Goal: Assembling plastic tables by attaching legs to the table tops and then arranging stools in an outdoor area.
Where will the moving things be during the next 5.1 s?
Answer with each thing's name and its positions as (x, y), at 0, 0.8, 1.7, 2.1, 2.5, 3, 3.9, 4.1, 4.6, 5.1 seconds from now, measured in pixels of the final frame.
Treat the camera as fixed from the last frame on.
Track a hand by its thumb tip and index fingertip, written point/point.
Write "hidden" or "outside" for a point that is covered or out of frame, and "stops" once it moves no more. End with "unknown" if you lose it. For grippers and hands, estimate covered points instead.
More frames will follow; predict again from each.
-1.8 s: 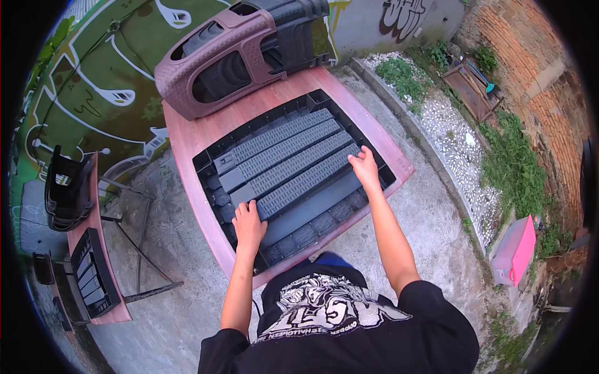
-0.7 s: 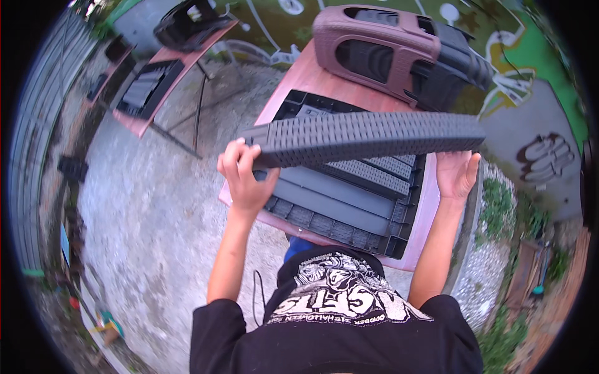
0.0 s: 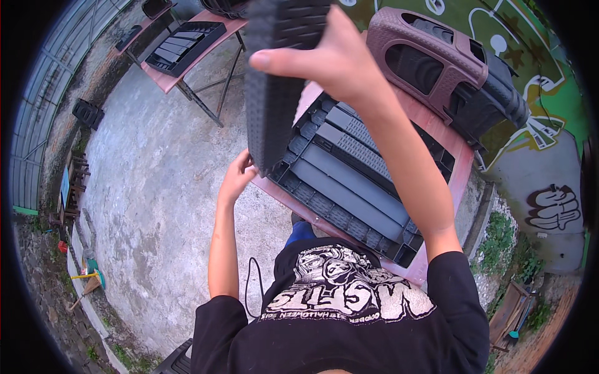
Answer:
dark woven plastic table leg: (279, 84) (237, 115) (241, 126) (237, 131) (247, 128) (257, 162) (246, 136) stops
dark woven plastic table leg: (356, 159) (356, 159) (356, 159) (356, 159) hidden hidden (368, 164) (369, 166) (410, 230) (481, 195)
left hand: (256, 169)/(259, 147) (276, 180)/(265, 158) (277, 178)/(263, 161) (276, 181)/(266, 166) (280, 169)/(261, 151) (278, 169)/(261, 155) (316, 201)/(308, 177) (333, 197)/(331, 170) (384, 199)/(401, 189) (444, 249)/(455, 206)
right hand: (256, 50)/outside (217, 108)/(219, 59) (228, 131)/(221, 80) (232, 144)/(223, 88) (232, 136)/(221, 95) (157, 142)/(168, 103) (391, 187)/(391, 163) (390, 197)/(394, 168) (435, 249)/(424, 223) (481, 244)/(514, 196)

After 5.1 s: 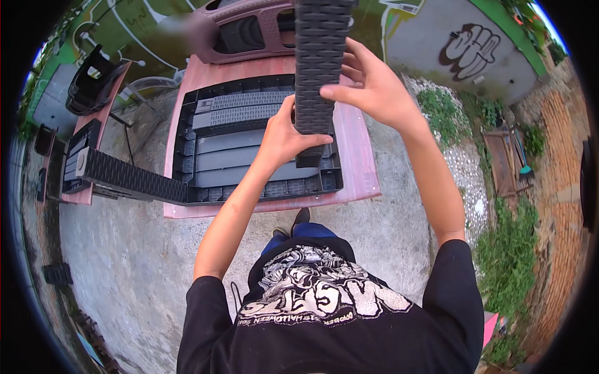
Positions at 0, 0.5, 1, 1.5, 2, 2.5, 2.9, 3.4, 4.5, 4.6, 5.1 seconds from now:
dark woven plastic table leg: (318, 70) (332, 94) (323, 113) (331, 152) (363, 168) (361, 154) (359, 164) (365, 151) stops
dark woven plastic table leg: (243, 99) (243, 99) (243, 99) (243, 99) (243, 99) (243, 99) (243, 99) (243, 99) (282, 51) (304, 50) (345, 18)
left hand: (330, 140)/(309, 100) (347, 169)/(326, 130) (341, 179)/(308, 164) (338, 186)/(308, 186) (339, 192)/(321, 191) (346, 183)/(324, 185) (339, 191)/(318, 200) (344, 186)/(333, 206) (315, 82)/(296, 74) (310, 65)/(296, 45) (339, 35)/(321, 30)
right hand: (326, 98)/(334, 39) (345, 136)/(350, 86) (335, 148)/(325, 102) (356, 163)/(307, 130) (373, 169)/(339, 159) (368, 157)/(334, 155) (364, 166)/(330, 168) (288, 116)/(265, 96) (333, 52)/(307, 43) (352, 47)/(322, 35) outside

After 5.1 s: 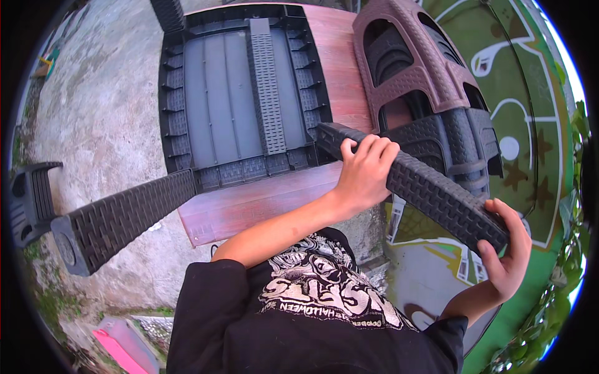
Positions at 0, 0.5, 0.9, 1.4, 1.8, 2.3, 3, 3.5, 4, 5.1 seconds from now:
dark woven plastic table leg: (416, 185) (420, 190) (421, 166) (413, 162) (410, 146) (412, 121) (451, 26) outside outside outside
left hand: (393, 181)/(395, 150) (391, 192)/(387, 159) (391, 174)/(381, 139) (386, 172)/(374, 139) (395, 161)/(374, 129) (386, 151)/(366, 120) (417, 58)/(392, 8) outside outside outside
right hand: (483, 248)/(497, 205) (497, 214)/(498, 172) (505, 182)/(498, 136) (503, 176)/(491, 136) (509, 114)/(486, 101) (487, 61)/(470, 70) unknown

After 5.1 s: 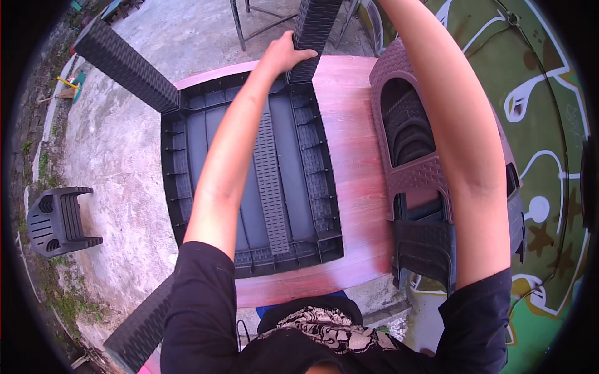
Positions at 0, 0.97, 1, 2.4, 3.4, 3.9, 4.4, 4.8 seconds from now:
dark woven plastic table leg: (271, 178) (260, 170) (264, 168) (404, 312) (391, 282) (377, 302) (372, 303) (400, 207)
left hand: (314, 54)/(295, 35) (276, 165)/(242, 141) (278, 167)/(243, 141) (357, 276)/(385, 274) (339, 259)/(365, 257) (338, 253)/(369, 257) (277, 275)/(276, 271) (191, 255)/(193, 252)
right hand: outside (321, 32)/(352, 12) (313, 71)/(336, 52) outside/(458, 360) (420, 342)/(423, 325) (423, 328)/(425, 310) (447, 345)/(472, 324) (370, 202)/(367, 194)

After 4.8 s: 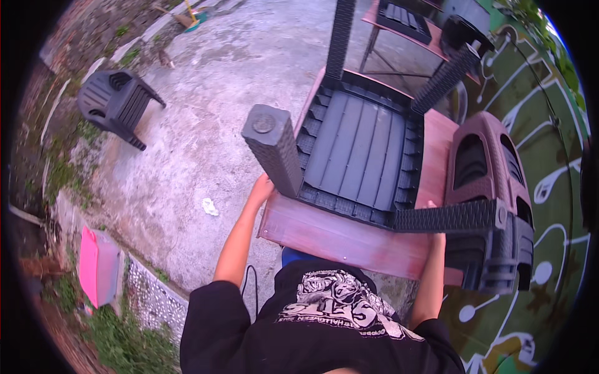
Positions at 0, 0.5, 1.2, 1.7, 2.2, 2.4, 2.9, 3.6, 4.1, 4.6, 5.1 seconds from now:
dark gray plastic table top: (358, 150) (346, 152) (262, 154) (206, 123) (207, 72) (204, 54) (216, 13) outside outside outside outside
dark woven plastic table leg: (341, 36) (331, 40) (205, 51) (157, 50) (184, 23) (187, 15) outside outside outside outside hidden
dark woven plastic table leg: (276, 151) (257, 150) (117, 155) (102, 134) (146, 42) (155, 25) outside outside outside outside outside
dark woven plastic table leg: (445, 80) (437, 77) (318, 29) (223, 20) (231, 9) (226, 3) outside outside outside outside hidden
dark woven plastic table leg: (449, 219) (442, 225) (438, 240) (347, 153) (301, 53) (282, 30) outside outside outside outside outside
left hand: (278, 176)/(279, 177) (277, 163)/(286, 166) (194, 193)/(199, 194) (153, 171)/(158, 171) (165, 90)/(174, 90) (171, 71)/(178, 71) (195, 28)/(199, 28) outside outside outside outside
right hand: (431, 206)/(429, 203) (416, 215)/(413, 219) (355, 205)/(348, 202) (277, 156)/(273, 156) (270, 85)/(265, 86) (252, 55)/(249, 57) (249, 9)/(247, 12) outside outside outside outside

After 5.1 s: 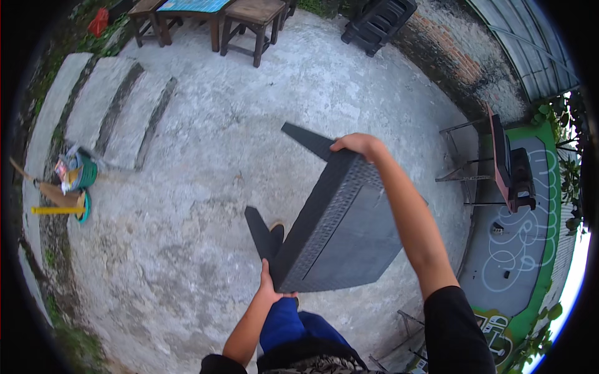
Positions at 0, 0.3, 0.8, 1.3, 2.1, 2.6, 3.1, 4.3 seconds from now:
dark gray plastic table top: (348, 229) (327, 196) (307, 177) (310, 182) (353, 199) stops
dark woven plastic table leg: (262, 234) (250, 213) hidden hidden hidden hidden hidden hidden
dark woven plastic table leg: (309, 140) (277, 136) hidden hidden hidden hidden hidden hidden
left hand: (263, 259)/(291, 264) (250, 235)/(273, 241) (233, 223)/(247, 224) (231, 213)/(233, 216) (387, 223)/(381, 218) (412, 245)/(407, 240) (451, 299)/(450, 296) (446, 362)/(450, 363)
right hand: (331, 150)/(336, 148) (289, 134)/(296, 137) (268, 135)/(271, 124) (325, 236)/(324, 231) (368, 325)/(365, 324) (416, 303)/(418, 297) (413, 341)/(412, 340) outside

